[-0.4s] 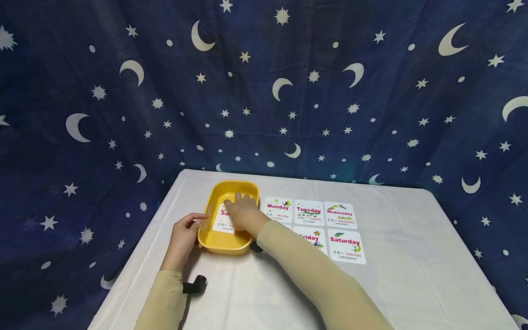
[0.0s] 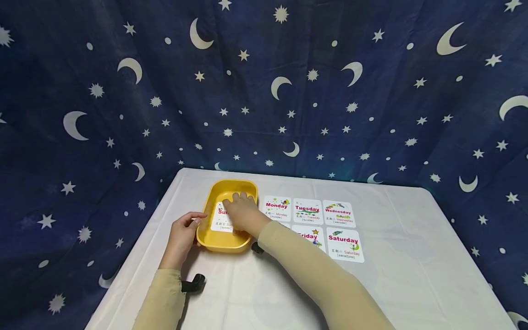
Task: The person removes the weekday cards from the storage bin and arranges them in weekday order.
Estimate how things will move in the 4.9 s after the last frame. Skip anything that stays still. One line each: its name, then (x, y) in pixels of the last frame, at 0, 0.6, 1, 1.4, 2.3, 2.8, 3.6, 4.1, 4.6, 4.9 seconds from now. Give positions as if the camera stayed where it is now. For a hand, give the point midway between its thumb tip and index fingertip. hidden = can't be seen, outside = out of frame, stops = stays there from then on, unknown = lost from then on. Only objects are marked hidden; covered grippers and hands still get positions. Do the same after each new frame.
white Sunday card: (224, 217) (224, 217) (223, 217) (223, 219) (224, 220) (228, 214) (241, 225) (254, 239) (264, 254) (266, 259)
right hand: (231, 220) (229, 213) (230, 212) (230, 213) (233, 209) (240, 203) (254, 212) (264, 227) (274, 242) (276, 247)

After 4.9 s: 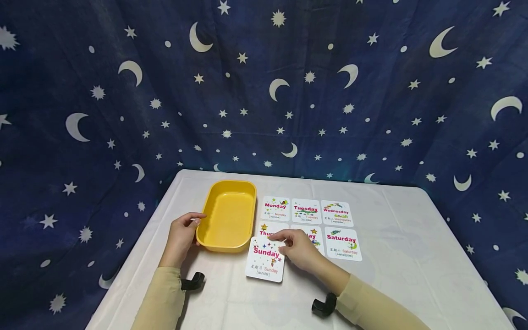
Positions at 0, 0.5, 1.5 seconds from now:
white Sunday card: (266, 258) (269, 267) (269, 274)
right hand: (275, 246) (277, 255) (281, 262)

